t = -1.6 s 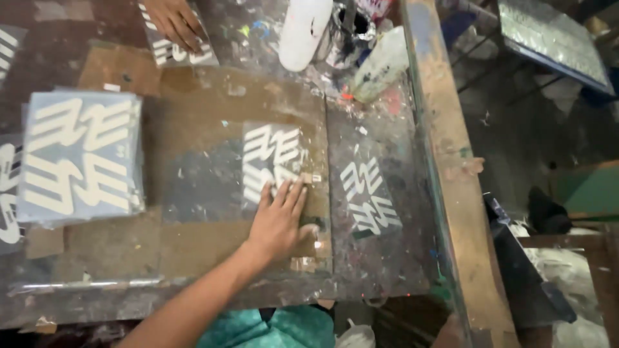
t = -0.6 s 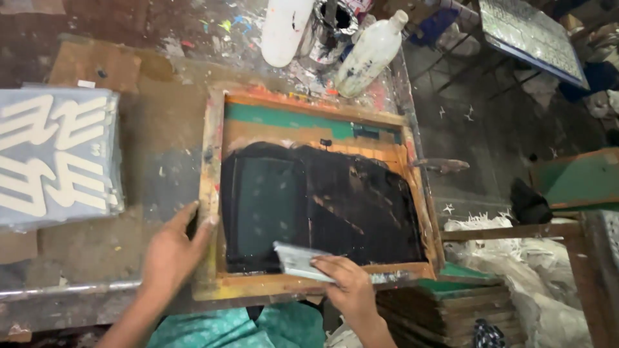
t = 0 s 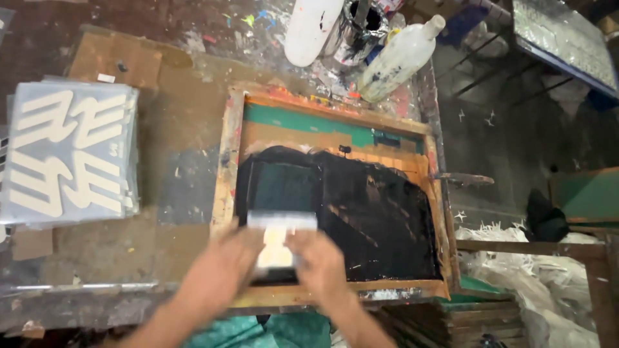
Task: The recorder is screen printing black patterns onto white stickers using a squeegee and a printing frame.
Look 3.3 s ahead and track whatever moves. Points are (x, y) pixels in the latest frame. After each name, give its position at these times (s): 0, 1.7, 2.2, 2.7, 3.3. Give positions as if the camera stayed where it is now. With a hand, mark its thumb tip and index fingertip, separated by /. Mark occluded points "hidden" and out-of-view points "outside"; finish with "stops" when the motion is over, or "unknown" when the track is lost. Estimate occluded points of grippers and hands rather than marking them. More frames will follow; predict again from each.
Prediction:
wooden screen printing frame: (331, 198) hidden hidden hidden (338, 211)
squeegee: (280, 240) hidden hidden hidden (300, 264)
clear sheet of white stickers: (68, 153) (103, 187) (283, 171) (291, 224) hidden
left hand: (259, 275)/(263, 244) (130, 240)/(127, 204) (316, 242)/(309, 199) (304, 292)/(303, 246) (237, 225)/(218, 203)

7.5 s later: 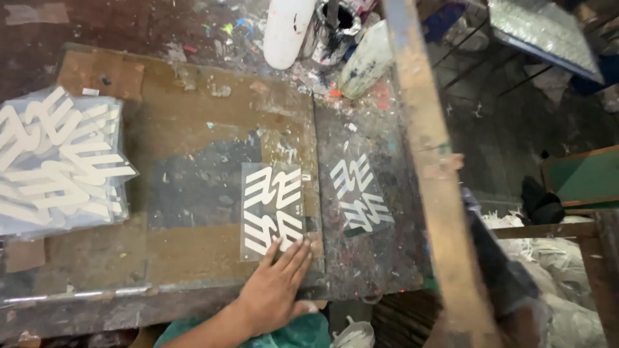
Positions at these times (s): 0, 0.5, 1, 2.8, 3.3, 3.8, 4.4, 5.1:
squeegee: hidden (336, 242) (270, 177) hidden hidden hidden (287, 249) (269, 277)
clear sheet of white stickers: (273, 211) hidden hidden (142, 36) (142, 36) (142, 36) hidden hidden
clear sheet of white stickers: hidden hidden hidden (43, 152) (271, 162) (272, 214) hidden hidden
left hand: (312, 308)/(308, 255) (208, 210)/(198, 195) (255, 200)/(253, 172) (136, 183)/(100, 151) (309, 230)/(297, 188) (299, 287)/(297, 240) (223, 211)/(203, 196) (232, 292)/(222, 256)

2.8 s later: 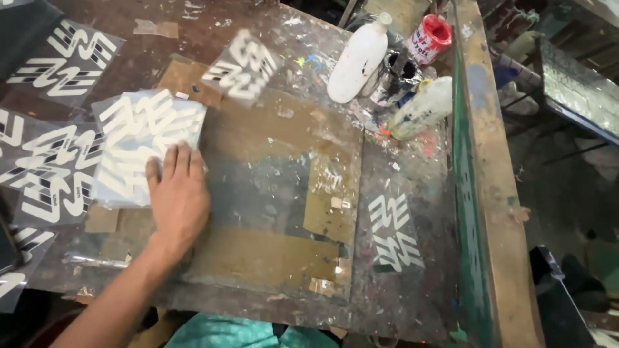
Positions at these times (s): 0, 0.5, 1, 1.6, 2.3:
squeegee: hidden hidden hidden (326, 269) (304, 293)
clear sheet of white stickers: (147, 140) (322, 182) (320, 232) hidden hidden
left hand: (208, 180)/(188, 148) (346, 255)/(341, 212) (335, 309)/(339, 262) (275, 220)/(258, 202) (269, 299)/(266, 262)

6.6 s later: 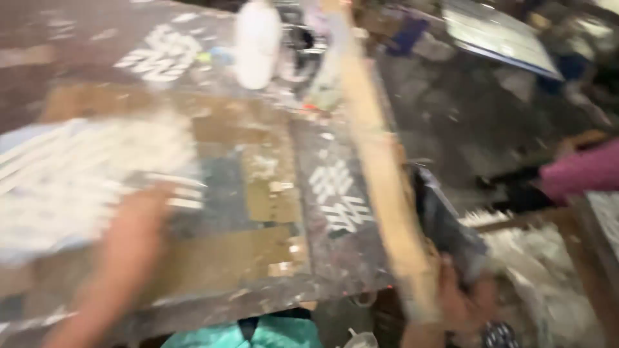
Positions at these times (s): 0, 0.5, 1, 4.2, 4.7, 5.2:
wooden screen printing frame: (377, 164) (400, 168) (432, 174) (421, 168) (413, 174) (323, 194)
squeegee: (447, 222) (468, 232) (498, 247) (500, 250) (479, 256) (294, 272)
clear sheet of white stickers: (145, 169) (274, 178) (273, 216) (49, 37) stops
clear sheet of white stickers: hidden (88, 163) (88, 163) (255, 179) (277, 215) hidden
left hand: (159, 217)/(161, 194) (311, 253)/(303, 209) (307, 314)/(306, 260) (297, 248)/(286, 204) (310, 308)/(311, 253) (217, 220)/(206, 207)

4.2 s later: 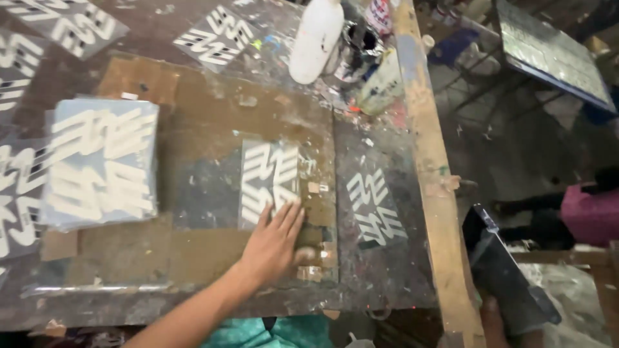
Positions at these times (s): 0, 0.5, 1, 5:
wooden screen printing frame: (433, 184) (425, 189) (338, 203) hidden
squeegee: (508, 271) (487, 275) (306, 279) hidden
clear sheet of white stickers: (270, 184) (291, 220) hidden (143, 13)
clear sheet of white stickers: (102, 164) (102, 164) (102, 164) (289, 214)
left hand: (308, 255)/(300, 210) (319, 315)/(322, 261) (234, 222)/(223, 208) (321, 308)/(321, 252)
right hand: (491, 328)/(503, 309) (481, 308)/(482, 295) (325, 302)/(320, 276) unknown

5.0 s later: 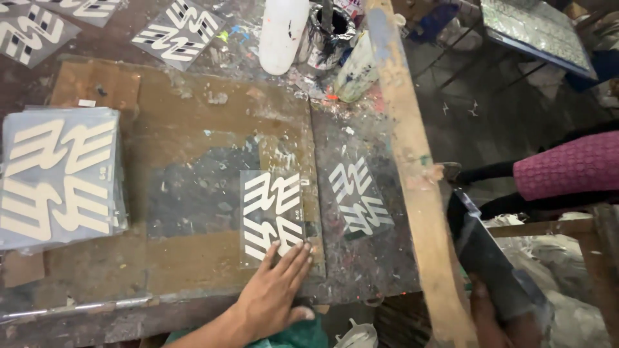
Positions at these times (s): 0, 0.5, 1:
squeegee: hidden (306, 270) (269, 190)
left hand: (312, 312)/(308, 254) (216, 226)/(206, 207) (255, 216)/(254, 191)

